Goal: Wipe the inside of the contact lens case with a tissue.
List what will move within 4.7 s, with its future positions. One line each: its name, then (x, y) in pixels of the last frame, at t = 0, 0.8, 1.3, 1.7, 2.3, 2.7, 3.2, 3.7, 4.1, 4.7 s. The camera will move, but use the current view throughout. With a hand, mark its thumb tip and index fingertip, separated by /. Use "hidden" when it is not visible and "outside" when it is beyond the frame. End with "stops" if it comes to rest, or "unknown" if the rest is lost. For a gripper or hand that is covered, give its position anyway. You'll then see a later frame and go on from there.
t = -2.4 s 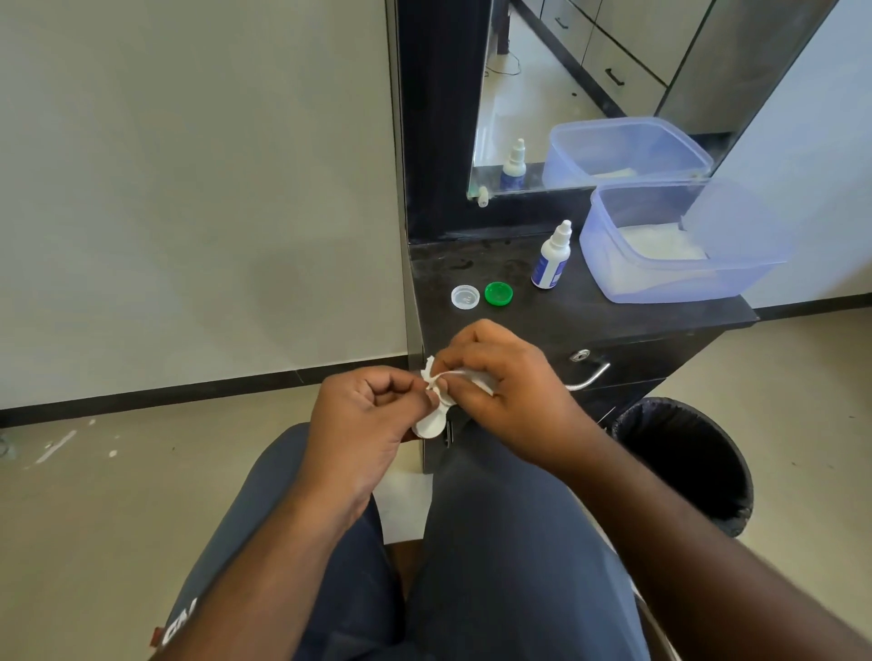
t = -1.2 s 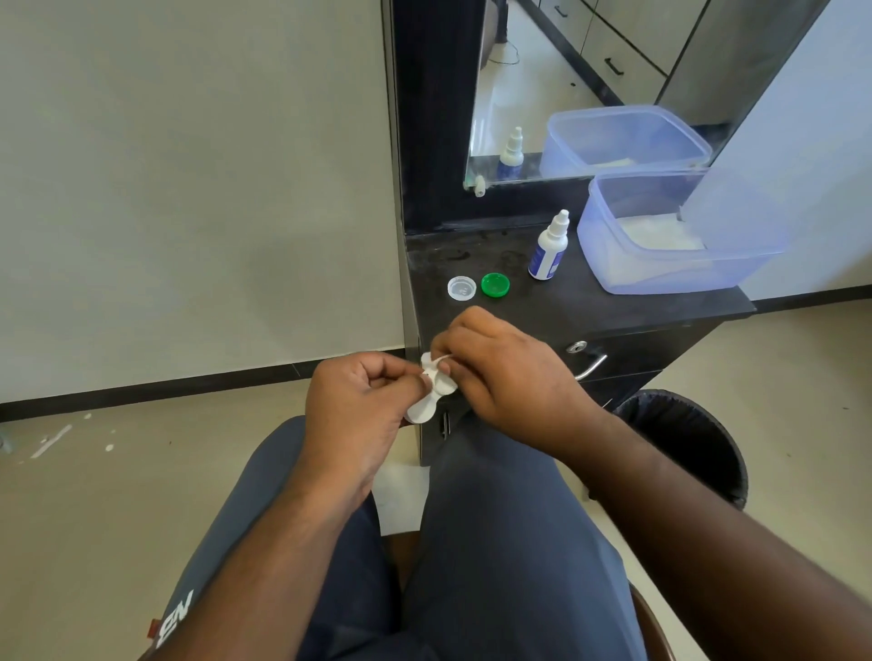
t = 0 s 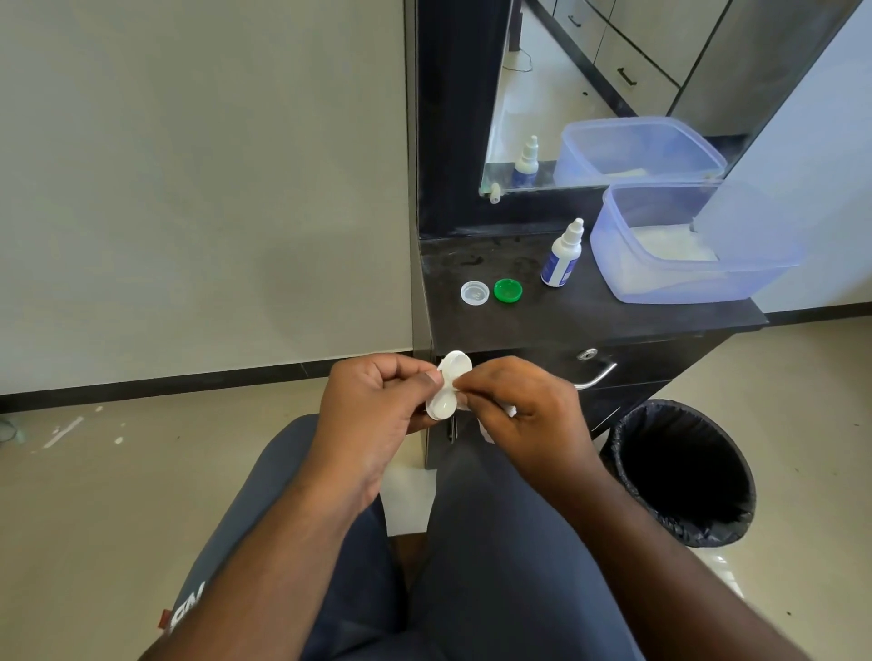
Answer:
white contact lens case: (448, 384) (450, 399) (459, 411) (453, 406) (440, 386) (437, 376) (437, 383) (432, 383) (431, 373) (428, 377)
white tissue: (488, 425) (473, 400) (463, 384) (492, 454) (486, 428) (472, 447) (474, 448) (478, 457) (472, 450) (475, 443)
left hand: (438, 373)/(444, 371) (442, 388)/(447, 384) (460, 403)/(463, 398) (450, 396)/(452, 392) (430, 383)/(431, 380) (426, 376)/(427, 372) (427, 383)/(424, 378) (426, 384)/(420, 386) (430, 378)/(414, 385) (425, 377)/(427, 370)
right hand: (465, 392)/(457, 379) (460, 399)/(450, 394) (463, 407)/(459, 396) (463, 405)/(461, 399) (472, 389)/(469, 379) (460, 400)/(452, 393) (459, 402)/(450, 398) (459, 411)/(450, 408) (459, 401)/(453, 400) (453, 410)/(451, 398)

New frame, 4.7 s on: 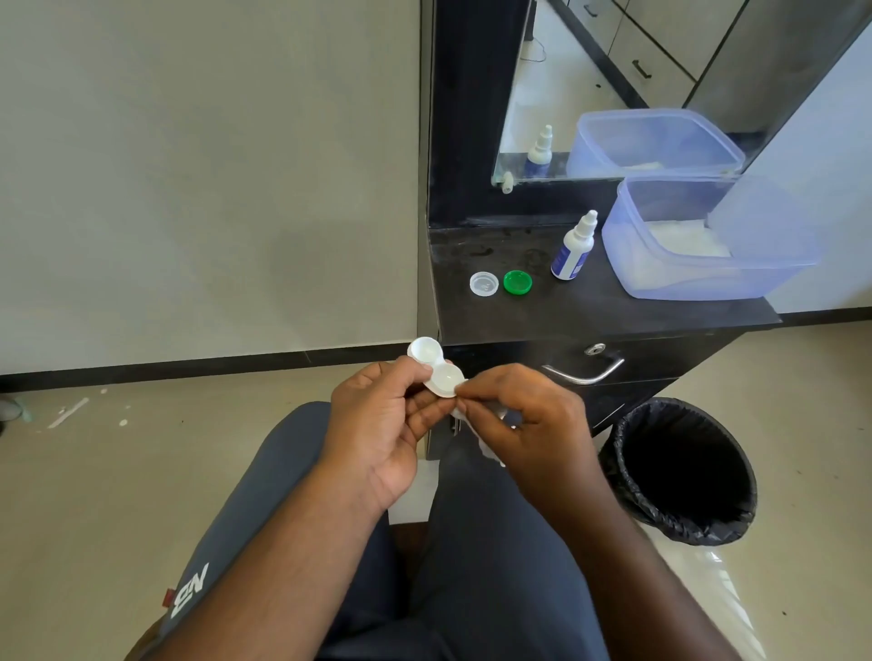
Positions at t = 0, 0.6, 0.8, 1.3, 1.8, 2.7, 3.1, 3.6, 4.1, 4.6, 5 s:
white contact lens case: (436, 367) (451, 382) (457, 384) (450, 382) (444, 384) (440, 367) (459, 387) (444, 376) (459, 389) (448, 366) (444, 363)
white tissue: (482, 433) (493, 443) (504, 441) (483, 457) (476, 457) (478, 435) (484, 442) (474, 434) (488, 437) (481, 420) (469, 433)
left hand: (433, 366)/(434, 360) (444, 386)/(445, 374) (451, 391)/(452, 380) (453, 395)/(448, 397) (451, 400)/(449, 406) (432, 371)/(435, 370) (449, 387)/(451, 386) (435, 377)/(435, 376) (451, 391)/(453, 391) (443, 375)/(447, 376) (442, 372)/(447, 372)
right hand: (460, 400)/(459, 388) (478, 409)/(471, 384) (482, 414)/(478, 399) (464, 414)/(463, 403) (461, 414)/(458, 403) (469, 394)/(480, 381) (477, 385)/(488, 377) (467, 392)/(479, 385) (476, 390)/(489, 381) (482, 389)/(493, 378) (474, 395)/(483, 387)

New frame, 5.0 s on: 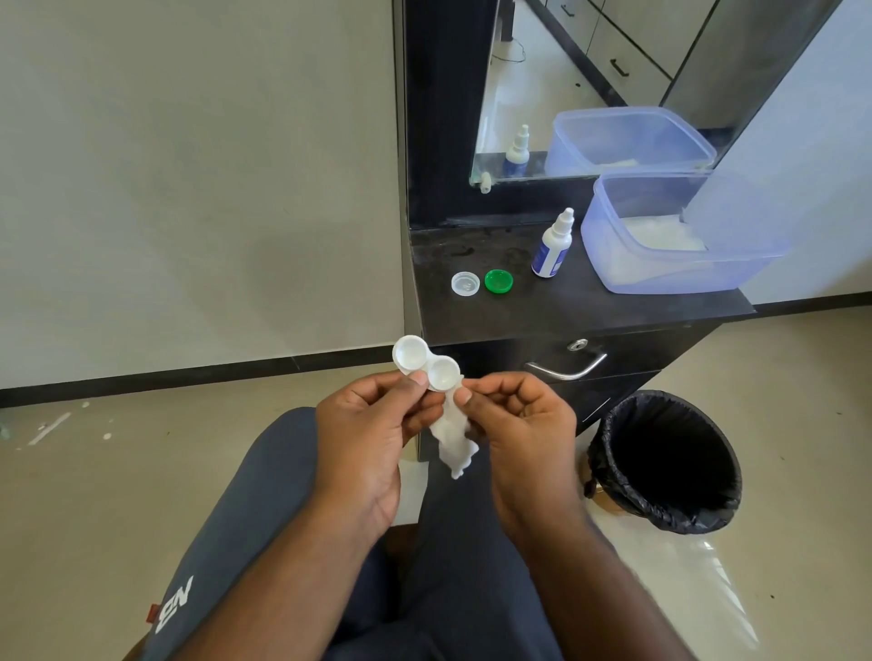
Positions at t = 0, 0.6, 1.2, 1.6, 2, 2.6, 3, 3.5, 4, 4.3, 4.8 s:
white contact lens case: (426, 364) (420, 368) (443, 394) (463, 439) (453, 443) (440, 401) (446, 400) (449, 403) (448, 416) stops
white tissue: (454, 433) (433, 429) (476, 432) (488, 425) (490, 412) (466, 429) (468, 444) (469, 438) (468, 412) (469, 414) (470, 398)
left hand: (425, 373)/(430, 373) (429, 382)/(433, 388) (429, 381)/(439, 401) (454, 423)/(448, 442) (446, 423)/(456, 430) (427, 384)/(440, 380) (434, 394)/(442, 389) (457, 405)/(451, 374) (451, 412)/(456, 395) (449, 415)/(458, 407) (445, 413)/(460, 394)
right hand: (458, 395)/(466, 387) (455, 389)/(471, 385) (463, 394)/(485, 375) (472, 392)/(488, 381) (466, 415)/(463, 410) (473, 392)/(493, 386) (467, 391)/(483, 385) (464, 399)/(475, 392) (468, 399)/(466, 389) (469, 400)/(464, 394) (468, 385)/(462, 382)

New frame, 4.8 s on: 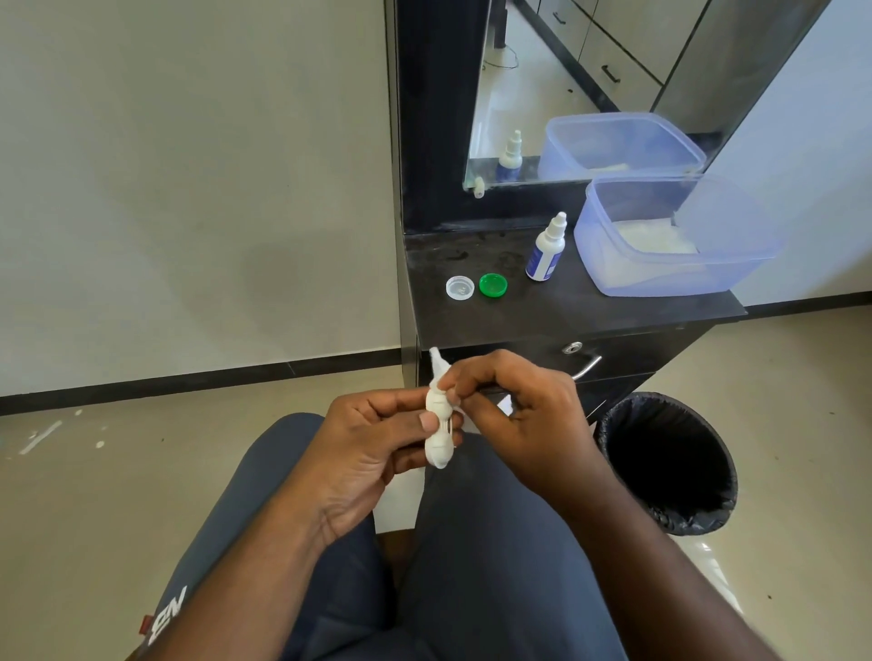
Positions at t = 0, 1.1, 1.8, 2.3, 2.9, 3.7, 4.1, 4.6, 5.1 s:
white contact lens case: (439, 427) (461, 409) (428, 417) (421, 414) (432, 413) (415, 412) (416, 406) (405, 396) (395, 381)
white tissue: (463, 402) (486, 425) (460, 442) (473, 447) (455, 430) (449, 441) (453, 443) (403, 363) (402, 365)
left hand: (438, 417)/(454, 398) (449, 415)/(450, 374) (424, 407)/(426, 385) (430, 403)/(438, 398) (411, 390)/(400, 362) (399, 380)/(389, 359) (397, 379)/(383, 357) (391, 374)/(380, 347) (381, 362)/(375, 350)
right hand: (462, 388)/(455, 386) (460, 392)/(467, 370) (448, 420)/(431, 395) (434, 396)/(416, 384) (455, 387)/(427, 387) (440, 383)/(412, 380) (441, 378)/(415, 373) (432, 388)/(411, 370) (435, 389)/(415, 374)

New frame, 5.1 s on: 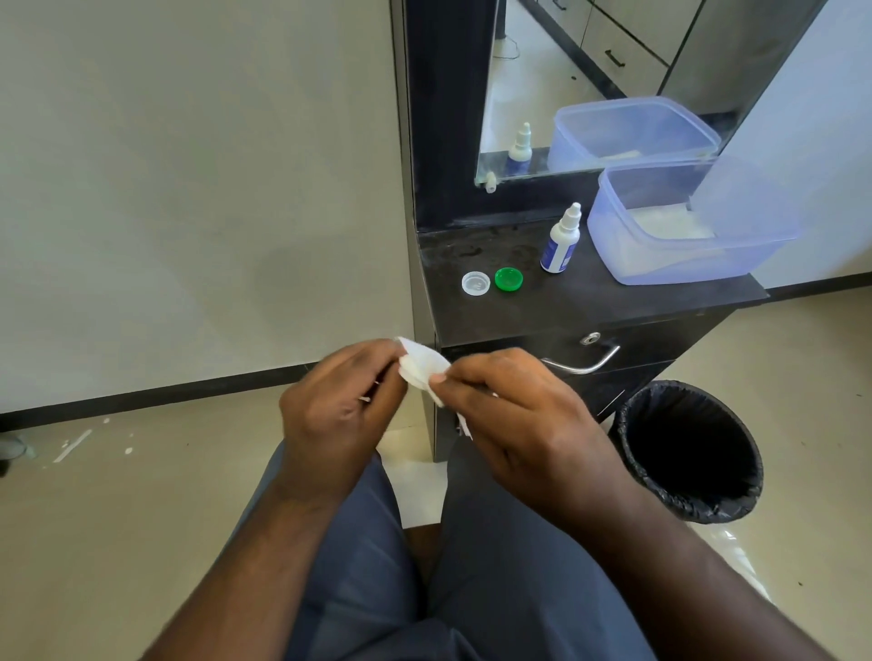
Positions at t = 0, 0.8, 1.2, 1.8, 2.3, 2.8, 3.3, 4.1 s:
white contact lens case: (420, 376) (419, 382) (438, 389) (416, 364) (424, 374) (418, 396) (419, 379) (401, 357)
white tissue: (428, 360) (424, 361) (474, 414) (535, 346) (444, 375) (397, 373) (439, 374) (442, 379)
left hand: (406, 358)/(398, 347) (407, 357)/(395, 346) (418, 363)/(406, 344) (399, 359)/(397, 333) (455, 366)/(444, 352) (443, 373)/(438, 361) (440, 376)/(444, 360) (403, 350)/(405, 327)
right hand: (461, 382)/(440, 369) (463, 384)/(433, 367) (468, 361)/(429, 340) (555, 303)/(545, 275) (470, 358)/(436, 360) (464, 390)/(423, 380) (475, 365)/(444, 355) (470, 374)/(452, 351)

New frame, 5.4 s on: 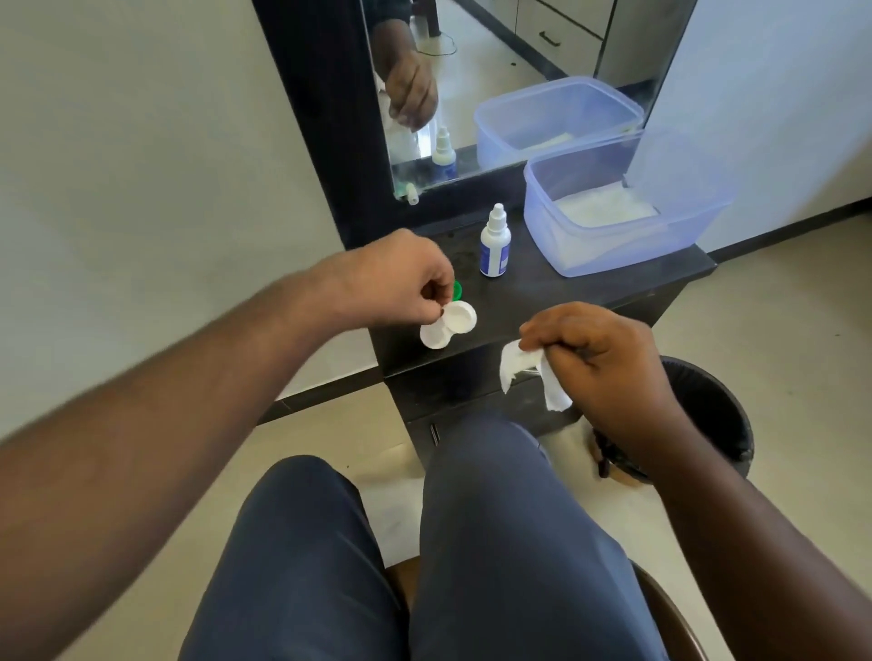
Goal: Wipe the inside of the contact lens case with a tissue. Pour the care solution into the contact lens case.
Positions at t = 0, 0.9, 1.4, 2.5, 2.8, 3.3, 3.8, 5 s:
white tissue: (534, 371) (632, 360) (717, 397) hidden hidden hidden hidden hidden
left hand: (440, 307)/(448, 307) (602, 328)/(603, 336) (694, 340)/(707, 339) (653, 306)/(642, 309) (514, 269)/(518, 265) (503, 215)/(503, 189) (498, 223)/(499, 205) (508, 218)/(497, 196)
right hand: (555, 339)/(526, 338) (658, 341)/(634, 337) (731, 391)/(715, 385) (698, 313)/(692, 299) (583, 305)/(580, 285) (501, 262)/(494, 259) (482, 256)/(484, 233) (485, 258)/(488, 242)

